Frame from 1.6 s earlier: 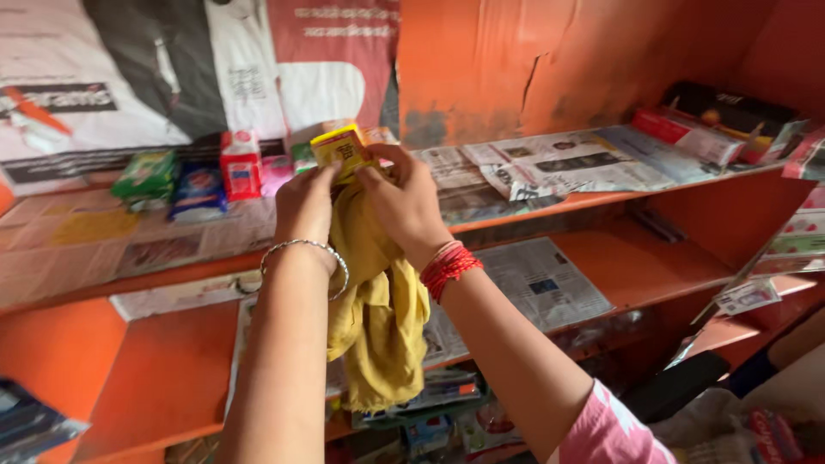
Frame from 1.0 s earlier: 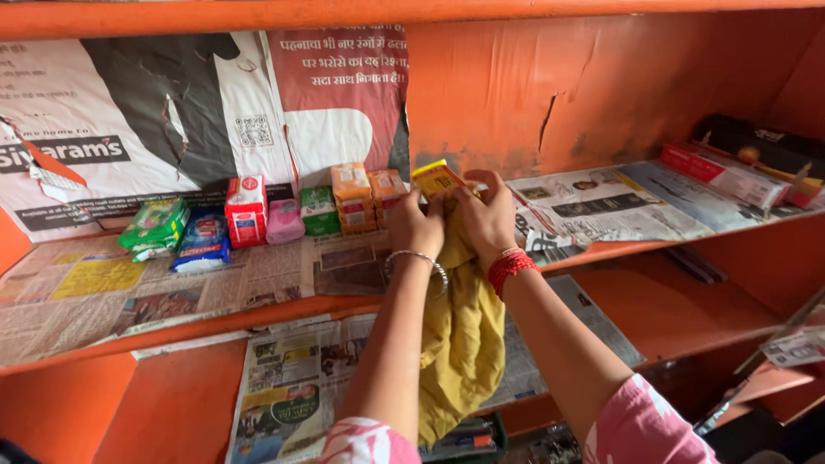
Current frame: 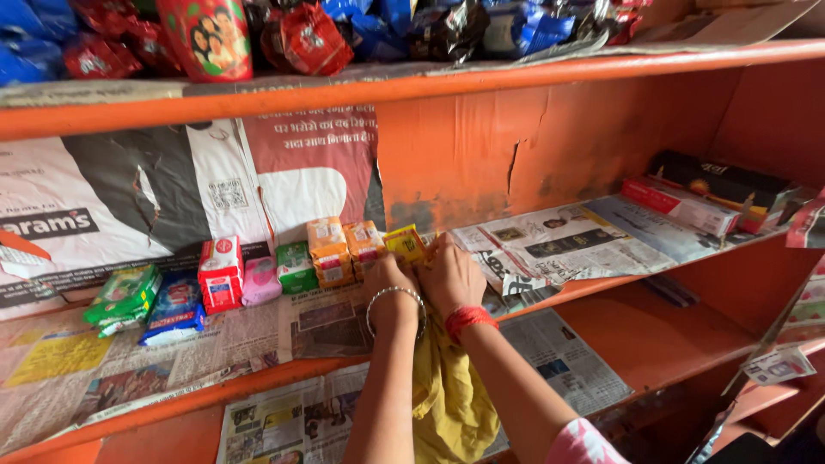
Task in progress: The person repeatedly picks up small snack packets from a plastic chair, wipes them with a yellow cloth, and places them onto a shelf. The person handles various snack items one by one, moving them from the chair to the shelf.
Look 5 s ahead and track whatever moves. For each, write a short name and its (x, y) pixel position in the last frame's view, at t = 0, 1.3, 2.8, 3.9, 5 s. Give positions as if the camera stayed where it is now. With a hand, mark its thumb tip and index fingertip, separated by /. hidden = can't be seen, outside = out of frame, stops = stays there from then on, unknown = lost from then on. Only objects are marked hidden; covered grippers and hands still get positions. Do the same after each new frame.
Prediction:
yellow cloth: (451, 387) outside outside outside hidden
left hand: (402, 261)/(398, 258) (470, 352)/(477, 325) outside outside outside
right hand: (413, 261)/(434, 249) (473, 369)/(478, 334) unknown

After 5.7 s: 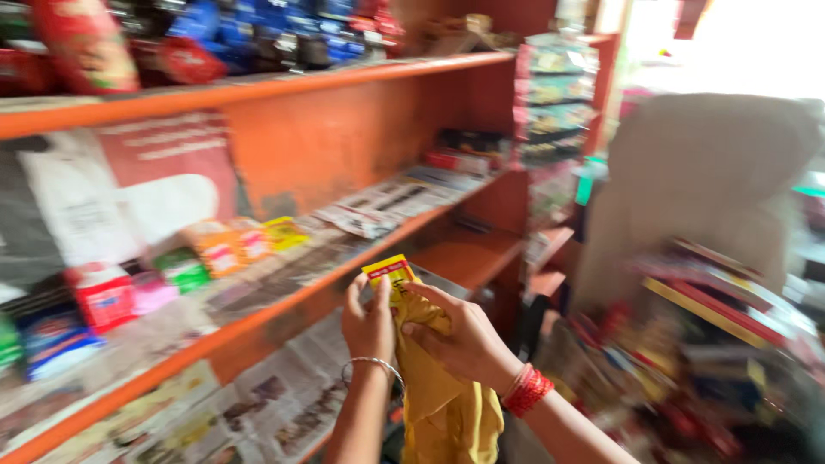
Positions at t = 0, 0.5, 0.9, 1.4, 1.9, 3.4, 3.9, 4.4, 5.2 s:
yellow cloth: (445, 393) (344, 287) (343, 272) (343, 278) (346, 298) outside outside outside outside
yellow packet with red stripe: (391, 280) (279, 218) (276, 219) (284, 220) (251, 228) stops
left hand: (381, 278)/(370, 274) (288, 217)/(268, 211) (277, 226)/(274, 229) (287, 225)/(280, 225) (290, 245)/(293, 248) outside outside outside outside
right hand: (405, 329)/(404, 284) (307, 229)/(296, 211) (301, 226)/(305, 212) (305, 230)/(306, 206) (306, 233)/(309, 220) outside outside outside outside

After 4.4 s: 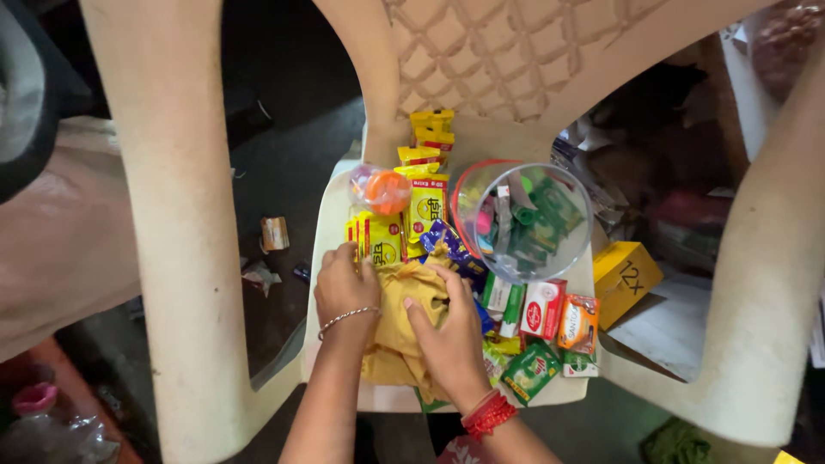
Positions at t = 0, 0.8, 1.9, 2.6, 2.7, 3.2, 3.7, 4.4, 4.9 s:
yellow cloth: (402, 322) (413, 348) hidden hidden hidden hidden hidden hidden hidden
yellow packet with red stripe: (383, 242) (385, 287) hidden hidden hidden hidden hidden hidden hidden
left hand: (367, 259)/(354, 247) (385, 318)/(372, 310) unknown

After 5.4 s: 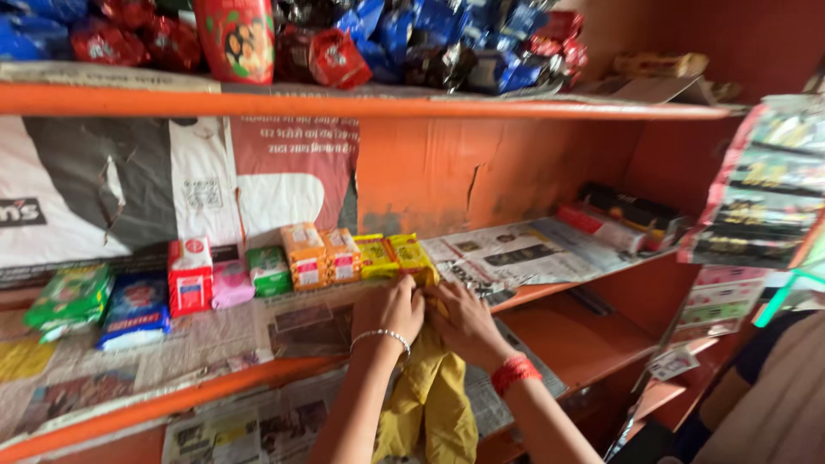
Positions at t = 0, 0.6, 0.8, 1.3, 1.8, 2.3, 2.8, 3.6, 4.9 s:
yellow cloth: (428, 393) (506, 462) outside hidden hidden outside outside outside hidden
left hand: (420, 291)/(409, 290) (513, 374)/(527, 359) outside unknown
right hand: (432, 312)/(427, 286) (520, 385)/(512, 367) outside unknown

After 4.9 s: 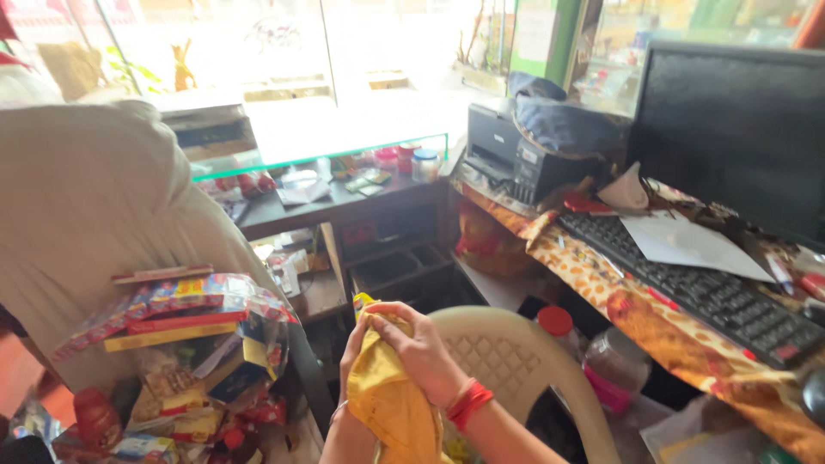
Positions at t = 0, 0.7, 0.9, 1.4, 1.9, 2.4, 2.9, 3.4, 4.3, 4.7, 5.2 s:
yellow cloth: (391, 400) outside outside hidden hidden hidden hidden hidden hidden hidden hidden
yellow packet with red stripe: (365, 307) outside outside hidden hidden hidden hidden hidden hidden hidden hidden
left hand: (359, 315)/(384, 308) outside outside unknown
right hand: (377, 316)/(368, 305) outside outside unknown

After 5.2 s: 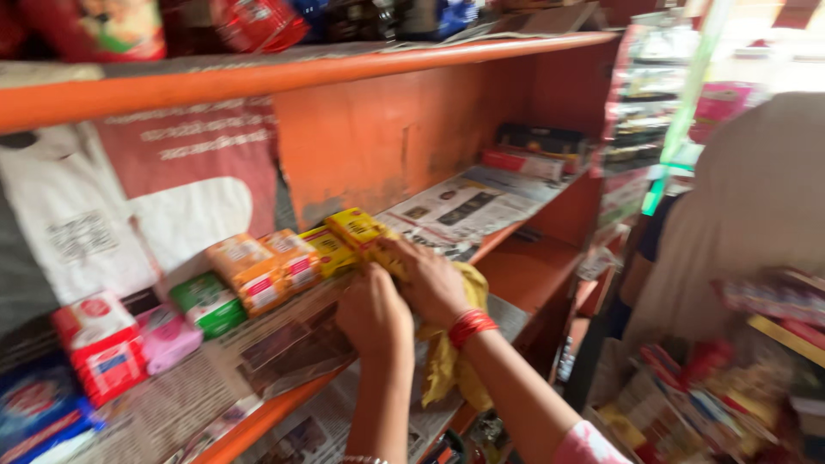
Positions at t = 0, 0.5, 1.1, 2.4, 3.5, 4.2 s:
yellow cloth: (451, 348) (526, 376) outside outside outside outside
left hand: (380, 276)/(376, 278) (515, 365)/(507, 323) outside outside outside outside
right hand: (391, 275)/(383, 238) (531, 390)/(512, 335) outside outside outside outside

